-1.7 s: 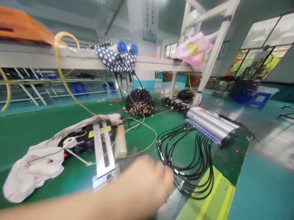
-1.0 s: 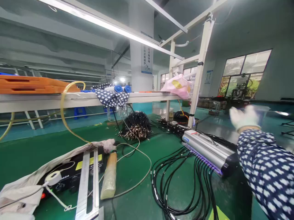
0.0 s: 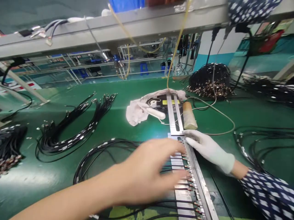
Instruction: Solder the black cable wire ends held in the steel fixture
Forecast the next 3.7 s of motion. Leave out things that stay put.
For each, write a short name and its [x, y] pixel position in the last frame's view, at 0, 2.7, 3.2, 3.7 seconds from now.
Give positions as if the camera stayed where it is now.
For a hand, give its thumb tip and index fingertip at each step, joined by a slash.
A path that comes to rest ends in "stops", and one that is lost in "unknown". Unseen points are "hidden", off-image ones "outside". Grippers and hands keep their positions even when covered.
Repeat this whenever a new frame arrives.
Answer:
looped bundle of black cables: [106, 147] hidden [147, 172] hidden

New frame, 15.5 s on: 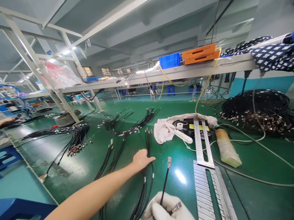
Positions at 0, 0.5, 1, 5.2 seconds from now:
looped bundle of black cables: [146, 174] [114, 168] [117, 147] [152, 150]
left hand: [153, 155]/[151, 154] [133, 138]/[133, 147] [135, 137]/[128, 146] [183, 177]/[183, 165]

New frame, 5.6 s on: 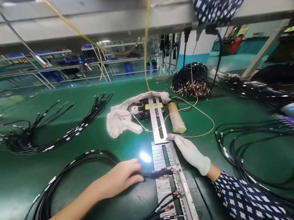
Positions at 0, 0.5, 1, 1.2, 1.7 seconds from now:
looped bundle of black cables: [99, 156] [97, 156] [102, 154] [104, 154] [109, 152]
left hand: [145, 175]/[138, 180] [132, 173]/[131, 180] [150, 176]/[156, 174] [152, 167]/[154, 169] [150, 159]/[159, 157]
right hand: [175, 136]/[168, 138] [176, 146]/[171, 147] [181, 150]/[177, 148] [181, 151]/[176, 148] unknown

